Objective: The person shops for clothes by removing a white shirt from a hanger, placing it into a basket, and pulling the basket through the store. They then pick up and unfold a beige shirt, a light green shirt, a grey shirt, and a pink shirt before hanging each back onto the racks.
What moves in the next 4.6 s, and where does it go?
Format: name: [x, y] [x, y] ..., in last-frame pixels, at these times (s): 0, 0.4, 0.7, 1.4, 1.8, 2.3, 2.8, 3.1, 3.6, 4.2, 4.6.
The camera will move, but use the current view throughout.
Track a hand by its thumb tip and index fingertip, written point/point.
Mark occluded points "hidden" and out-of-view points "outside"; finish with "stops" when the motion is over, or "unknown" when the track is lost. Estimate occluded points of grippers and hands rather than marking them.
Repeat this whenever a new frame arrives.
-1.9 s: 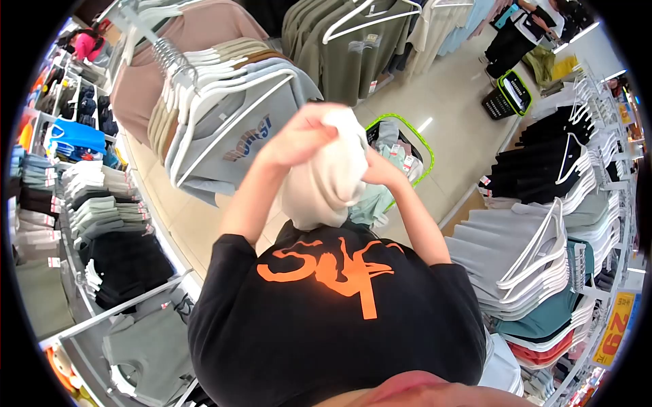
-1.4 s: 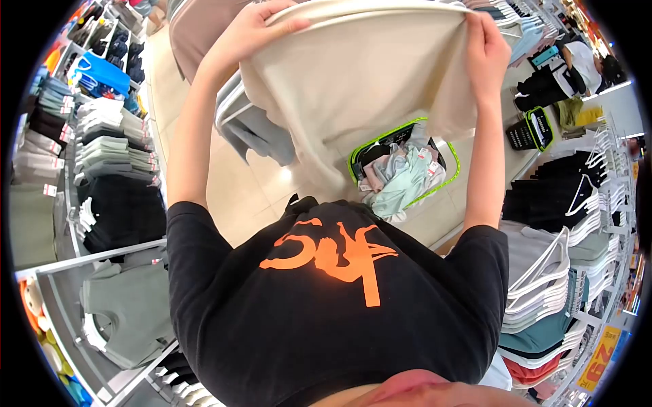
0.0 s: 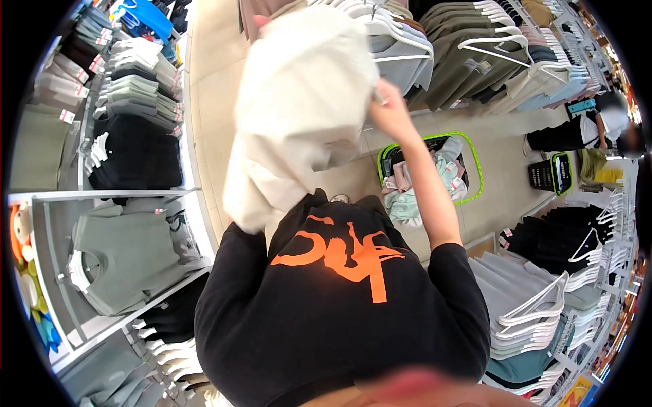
beige T-shirt: [301, 112] [343, 122] [429, 168] [536, 226] [555, 190] [571, 156] [589, 132] [587, 118] [550, 89] [557, 83] [557, 86]
left hand: [289, 151]/[291, 138] [280, 79]/[285, 70] [391, 162]/[391, 135] [520, 214]/[517, 211] [553, 179]/[549, 180] [569, 153]/[566, 151] [576, 124]/[578, 122] [580, 110]/[580, 107] [544, 79]/[541, 75] [559, 79]/[557, 76] [554, 86]/[552, 84]
right hand: [355, 96]/[350, 85] [435, 69]/[435, 56] [457, 171]/[460, 158] [554, 217]/[554, 221] [555, 192]/[557, 195] [570, 156]/[571, 159] [598, 134]/[600, 137] [598, 115]/[600, 117] [557, 79]/[556, 74] [554, 80]/[554, 79] [554, 79]/[553, 79]

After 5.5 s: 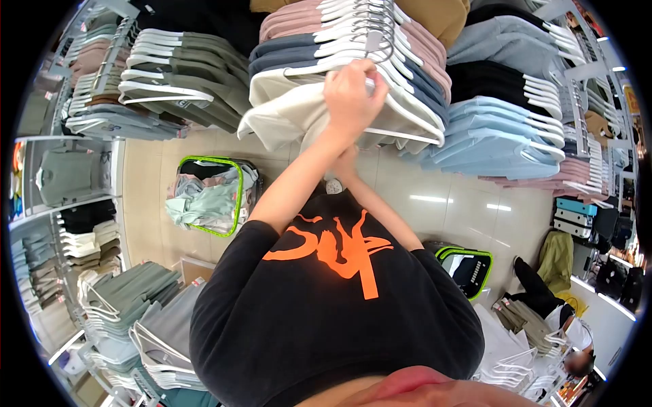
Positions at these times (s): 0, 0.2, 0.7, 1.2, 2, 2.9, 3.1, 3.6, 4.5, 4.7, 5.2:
beige T-shirt: [301, 120] [339, 125] [366, 126] [347, 137] [336, 136] [333, 124] stops
mint green T-shirt: [199, 207] [199, 207] [199, 207] [199, 207] [199, 207] [199, 207] [199, 207] [182, 207] [186, 250] [199, 260] [256, 293]
white plastic hanger: [377, 94] [367, 93] [370, 80] [351, 84] [356, 56] stops
left hand: [377, 76]/[372, 69] [366, 72]/[365, 53] [371, 78]/[373, 58] [272, 121]/[263, 112] [261, 189]/[265, 189] [209, 259]/[212, 259] [199, 230]/[203, 230] [191, 212]/[192, 213] [159, 240]/[158, 226] [167, 217]/[179, 212] [256, 308]/[257, 310]
right hand: [324, 146]/[332, 134] [398, 160]/[407, 155] [452, 153]/[451, 150] [415, 114]/[425, 104] [369, 161]/[362, 169] [233, 227]/[236, 227] [254, 223]/[257, 224] [221, 228]/[223, 223] [167, 261]/[167, 245] [187, 277]/[182, 263] [262, 324]/[282, 321]

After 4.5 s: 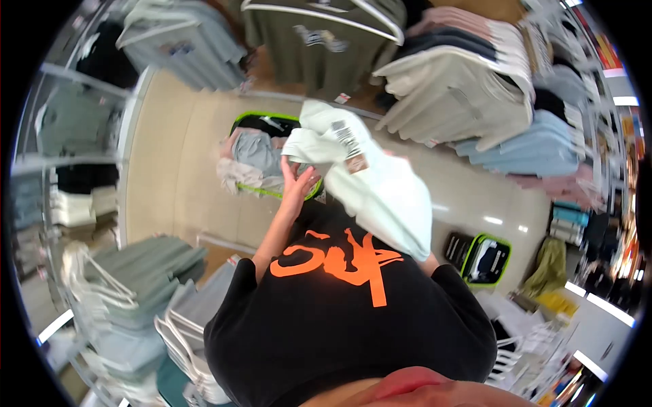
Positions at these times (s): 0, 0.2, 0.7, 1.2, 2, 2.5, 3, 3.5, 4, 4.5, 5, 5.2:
mint green T-shirt: [367, 178] [371, 194] [478, 199] [518, 241] [522, 184] [509, 194] [499, 205] [465, 212] [477, 199] [466, 228] [456, 241] [458, 241]
left hand: [306, 166]/[292, 152] [337, 136]/[347, 136] [500, 217]/[505, 217] [526, 240]/[526, 235] [530, 159]/[535, 151] [512, 167]/[523, 165] [504, 180]/[516, 179] [455, 204]/[465, 194] [476, 182]/[485, 176] [484, 259]/[484, 250] [470, 267]/[471, 255] [468, 273]/[474, 258]
right hand: [373, 181]/[367, 161] [383, 208]/[381, 189] [517, 224]/[539, 210] [557, 235]/[556, 233] [572, 206]/[570, 203] [559, 210]/[556, 208] [552, 218]/[549, 216] [512, 220]/[510, 221] [531, 208]/[528, 206] [496, 240]/[490, 240] [479, 250]/[473, 247] [474, 253]/[470, 252]

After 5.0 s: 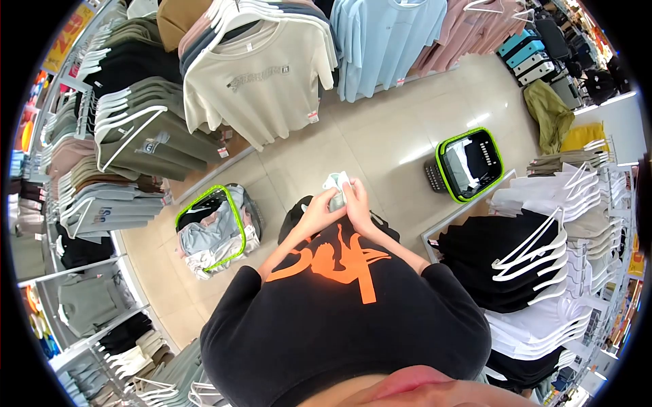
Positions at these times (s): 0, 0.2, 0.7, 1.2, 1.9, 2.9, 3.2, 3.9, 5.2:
mint green T-shirt: [336, 191] [335, 191] [295, 185] [253, 223] [175, 252] [182, 238] stops
light grey T-shirt with patch print: [216, 259] [216, 259] [216, 259] [216, 259] [216, 259] [216, 259] [216, 259] [216, 259] [201, 244]
left hand: [346, 210]/[340, 196] [347, 218]/[341, 197] [291, 209]/[288, 196] [209, 278]/[207, 273] [128, 280]/[122, 276] [204, 269]/[203, 276] [206, 266]/[209, 271] [211, 279]/[213, 279] [151, 265]/[149, 263]
right hand: [347, 183]/[343, 185] [341, 192]/[339, 193] [280, 218]/[273, 211] [255, 240]/[245, 232] [167, 242]/[165, 241] [239, 225]/[238, 223] [235, 239]/[234, 236] [225, 250]/[223, 247] [169, 257]/[166, 256]

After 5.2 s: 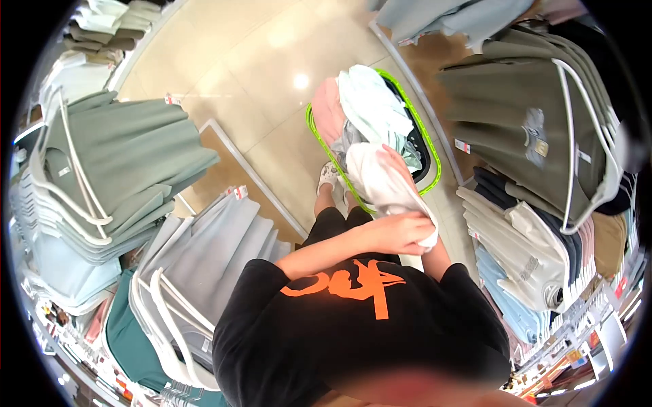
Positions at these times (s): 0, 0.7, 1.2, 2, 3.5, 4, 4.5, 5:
light grey T-shirt with patch print: [387, 188] [441, 346] [524, 328] [528, 374] [483, 251] [538, 206] [519, 131] [526, 119]
white plastic hanger: [596, 142] [596, 142] [596, 142] [596, 142] [596, 142] [596, 142] [596, 142] [579, 145]
left hand: [423, 248]/[423, 237] outside unknown
right hand: [385, 169]/[381, 156] [468, 389]/[483, 382] [572, 380]/[585, 381] unknown

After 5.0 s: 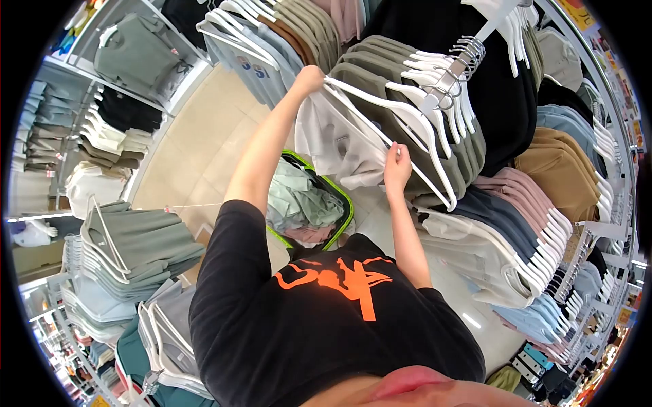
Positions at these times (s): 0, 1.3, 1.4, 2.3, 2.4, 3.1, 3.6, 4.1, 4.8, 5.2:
light grey T-shirt with patch print: [341, 142] [385, 164] [388, 169] [384, 158] [384, 159] [388, 152] [378, 151] stops
white plastic hanger: [402, 120] [424, 152] [421, 156] [418, 140] [419, 141] [419, 132] [408, 118] stops
left hand: [318, 82]/[323, 81] [436, 140]/[429, 113] [436, 144]/[430, 115] [369, 98]/[375, 90] [381, 107]/[386, 98] [376, 90]/[379, 80] [339, 167]/[342, 150] [291, 274]/[289, 273] [263, 243]/[261, 242] [264, 263]/[263, 264]
right hand: [393, 145]/[391, 151] [428, 253]/[430, 251] [425, 260]/[425, 258] [458, 194]/[459, 191] [457, 193]/[457, 188] [455, 193]/[457, 195] [403, 251]/[400, 244] [357, 279]/[359, 277] [338, 264]/[341, 267] [316, 272]/[317, 273]

